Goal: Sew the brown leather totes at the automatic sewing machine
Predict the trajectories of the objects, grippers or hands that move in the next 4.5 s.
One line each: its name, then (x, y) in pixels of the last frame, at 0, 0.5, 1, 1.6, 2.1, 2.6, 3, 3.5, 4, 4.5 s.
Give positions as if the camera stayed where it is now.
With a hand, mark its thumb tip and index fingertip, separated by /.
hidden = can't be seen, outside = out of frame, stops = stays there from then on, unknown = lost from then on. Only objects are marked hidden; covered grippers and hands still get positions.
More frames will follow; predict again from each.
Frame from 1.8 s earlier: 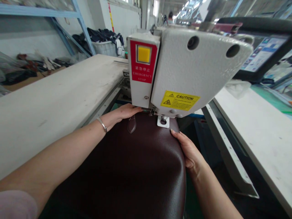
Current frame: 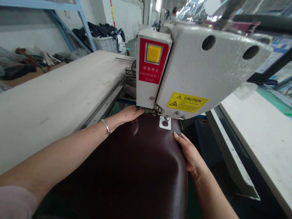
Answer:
brown leather tote: (136, 167) (134, 168) (135, 168) (135, 166) (136, 165) (135, 167) (132, 191) (151, 213) outside outside
right hand: (172, 133)/(170, 129) (170, 131)/(168, 128) (170, 131)/(169, 126) (172, 126)/(168, 120) (170, 127)/(166, 121) (169, 134)/(167, 132) (173, 166)/(172, 151) (179, 176)/(177, 160) (155, 176)/(160, 175) (182, 162)/(190, 170)

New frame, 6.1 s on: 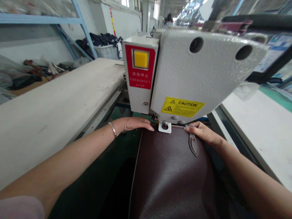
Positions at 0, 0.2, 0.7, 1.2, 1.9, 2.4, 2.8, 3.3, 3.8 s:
left hand: (153, 130)/(155, 130) (151, 128)/(157, 124) (153, 119)/(154, 120) (153, 121)/(156, 120) (159, 137)/(167, 122) (160, 137)/(167, 122) (162, 136)/(167, 120) (163, 139)/(165, 119) (166, 135)/(162, 118)
right hand: (183, 130)/(193, 135) (184, 129)/(193, 134) (187, 124)/(197, 132) (188, 124)/(197, 132) (187, 126)/(193, 133) (184, 126)/(189, 131) (184, 126)/(187, 130) (187, 126)/(190, 130) (182, 124)/(182, 125)

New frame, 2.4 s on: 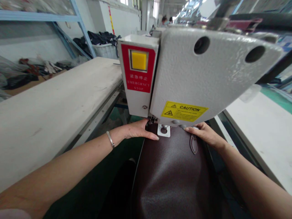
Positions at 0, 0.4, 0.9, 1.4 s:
left hand: (159, 140)/(167, 124) (161, 140)/(166, 123) (163, 142)/(165, 121) (165, 138)/(162, 120)
right hand: (184, 129)/(189, 133) (184, 128)/(187, 132) (187, 129)/(190, 132) (182, 126)/(182, 127)

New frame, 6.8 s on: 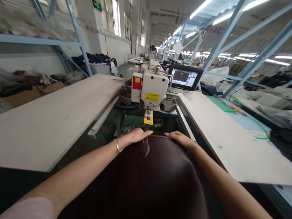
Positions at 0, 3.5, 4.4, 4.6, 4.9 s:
brown leather tote: (148, 179) (134, 136) (135, 141) stops
right hand: (165, 134)/(173, 143) (152, 115)/(153, 112) (152, 117)/(153, 114) stops

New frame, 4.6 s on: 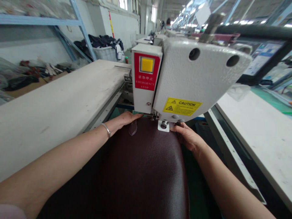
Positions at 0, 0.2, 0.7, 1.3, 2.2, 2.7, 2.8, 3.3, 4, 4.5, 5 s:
brown leather tote: (141, 170) (143, 171) (139, 172) (139, 171) outside outside outside (178, 205) (173, 168) (173, 169) (172, 166)
left hand: (144, 115)/(140, 122) (146, 114)/(141, 121) (145, 115)/(140, 122) (142, 114)/(133, 125) unknown
right hand: (170, 128)/(171, 121) (172, 127)/(173, 121) (170, 127)/(170, 121) (170, 127)/(171, 122) (138, 179)/(140, 166) (157, 190)/(162, 182) (165, 206)/(171, 195) (185, 148)/(195, 157) (181, 123)/(184, 129) (181, 123)/(182, 130) unknown

